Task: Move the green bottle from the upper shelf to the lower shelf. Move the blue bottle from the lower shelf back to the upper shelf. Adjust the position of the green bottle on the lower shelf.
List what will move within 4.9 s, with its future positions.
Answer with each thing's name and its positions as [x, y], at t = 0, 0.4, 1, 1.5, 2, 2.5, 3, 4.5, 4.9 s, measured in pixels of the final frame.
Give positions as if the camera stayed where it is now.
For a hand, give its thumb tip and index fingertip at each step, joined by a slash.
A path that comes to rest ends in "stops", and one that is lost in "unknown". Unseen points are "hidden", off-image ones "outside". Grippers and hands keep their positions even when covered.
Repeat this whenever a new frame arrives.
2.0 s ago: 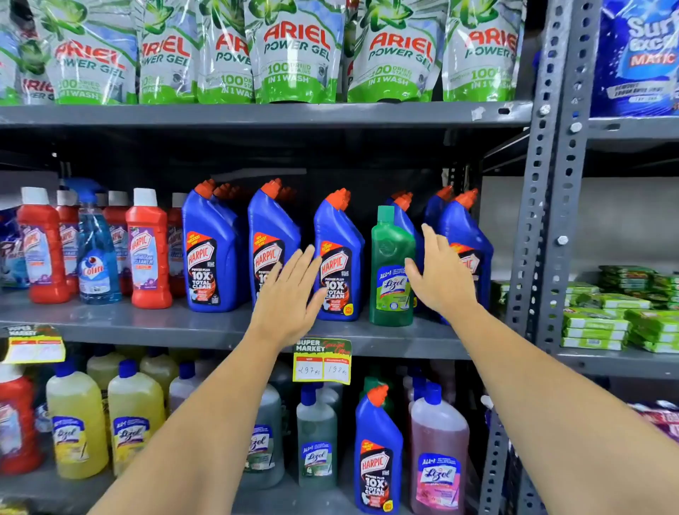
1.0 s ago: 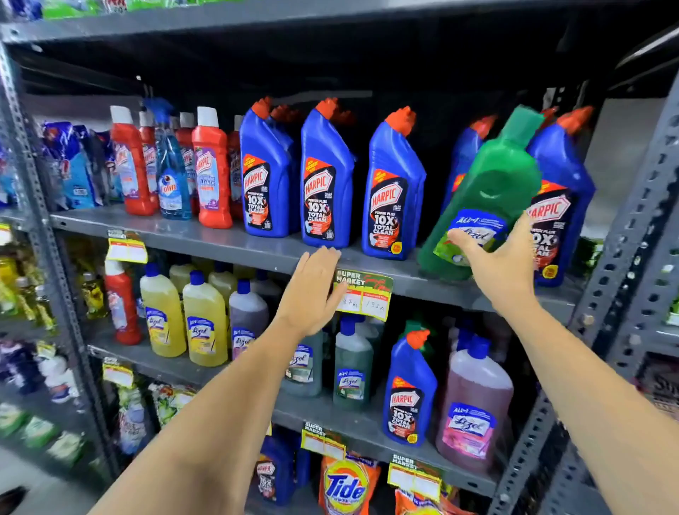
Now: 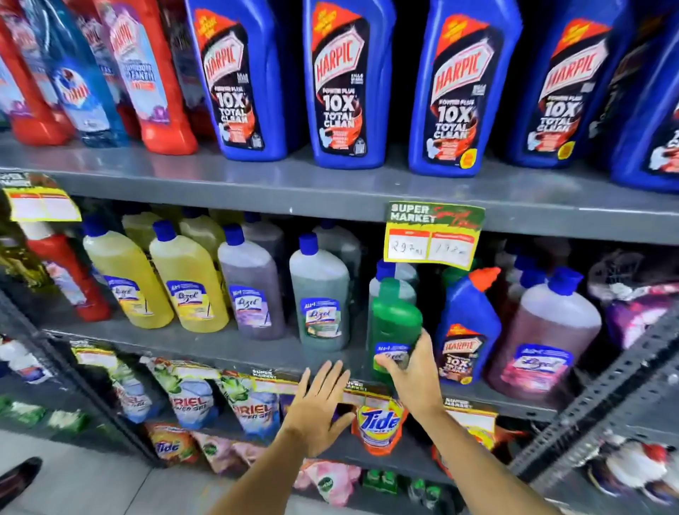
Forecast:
blue Harpic bottle: [467, 327] [467, 327] [467, 326] [634, 246] [646, 42] [617, 50] [586, 58] [580, 85] [580, 85]
left hand: [351, 409]/[340, 382] [350, 407]/[343, 381] [353, 410]/[345, 371] [383, 240]/[387, 195] [396, 217]/[386, 185] [394, 217]/[386, 183] [394, 217]/[387, 185] [351, 372]/[345, 357] [350, 402]/[336, 379]
right hand: [377, 358]/[405, 326] [397, 358]/[439, 335] [431, 339]/[496, 317] [525, 294]/outside [569, 81]/outside [514, 166]/[678, 79] [502, 156]/[630, 80] [407, 333]/[431, 305] [358, 346]/[425, 311]

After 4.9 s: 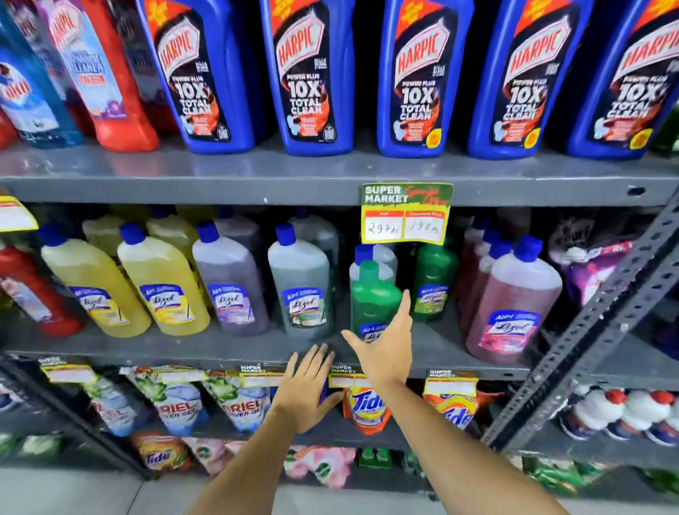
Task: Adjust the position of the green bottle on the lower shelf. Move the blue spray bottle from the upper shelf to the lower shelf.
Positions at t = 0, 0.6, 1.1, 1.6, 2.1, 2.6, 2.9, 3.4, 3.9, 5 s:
green Lizol bottle: [375, 310] [437, 304] [440, 301] [438, 298] [440, 298] [440, 298] hidden hidden hidden hidden
blue Colin spray bottle: [16, 74] [16, 74] [16, 74] [16, 74] [16, 74] [16, 74] [16, 74] [16, 74] outside outside
left hand: [341, 385]/[325, 366] [339, 383]/[326, 364] [342, 383]/[327, 362] [342, 384]/[326, 364] [346, 352]/[333, 316] [89, 273]/[79, 229] outside outside outside [9, 331]/[32, 309]
right hand: [343, 330]/[405, 289] [409, 328]/[470, 290] [413, 327]/[472, 285] [412, 324]/[470, 281] [422, 341]/[454, 312] [169, 141]/[166, 73] [43, 83]/[26, 12] outside outside/[29, 53] outside

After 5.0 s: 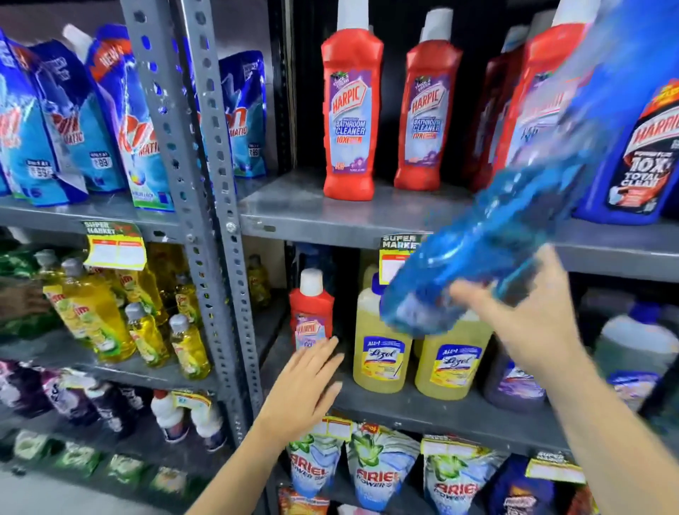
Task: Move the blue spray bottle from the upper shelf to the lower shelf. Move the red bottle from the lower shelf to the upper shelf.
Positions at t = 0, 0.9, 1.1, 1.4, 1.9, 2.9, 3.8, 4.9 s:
blue Colin spray bottle: [509, 218] [389, 350] [388, 350] [387, 352] [384, 347] stops
red Harpic bottle with white cap: [311, 319] [311, 319] [311, 319] [311, 319] [311, 319] [304, 328] [448, 114] [432, 116]
left hand: [341, 381]/[342, 357] [321, 429]/[319, 402] [320, 431]/[318, 402] [321, 430]/[320, 398] [319, 430]/[318, 399] [321, 435]/[316, 403] [365, 249]/[360, 218] [368, 254]/[363, 219]
right hand: [441, 290]/[484, 246] [372, 384]/[401, 355] [377, 399]/[403, 373] [381, 401]/[400, 372] [404, 361]/[411, 353] [299, 342]/[315, 316] [438, 122]/[455, 94] [408, 192]/[427, 146]

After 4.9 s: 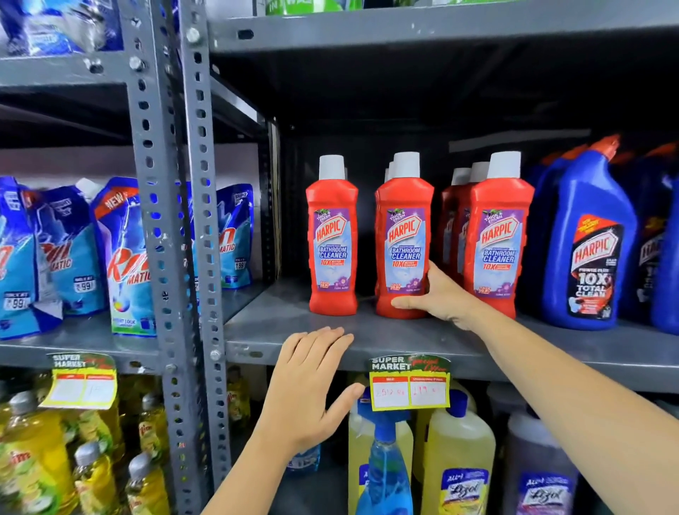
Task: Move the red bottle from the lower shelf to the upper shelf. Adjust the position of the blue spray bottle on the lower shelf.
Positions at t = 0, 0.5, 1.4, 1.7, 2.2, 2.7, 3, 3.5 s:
blue Colin spray bottle: [384, 473] [384, 473] [384, 473] [384, 473] [376, 489] [322, 469] [304, 454] [292, 451]
left hand: [358, 379]/[350, 338] [359, 381]/[351, 338] [338, 491]/[325, 430] outside outside outside outside outside
right hand: [390, 306]/[402, 262] [391, 303]/[402, 262] [462, 400]/[453, 400] [399, 488]/[412, 457] [382, 512]/[396, 477] [324, 494]/[342, 476] [305, 477]/[325, 453] [295, 475]/[308, 436]

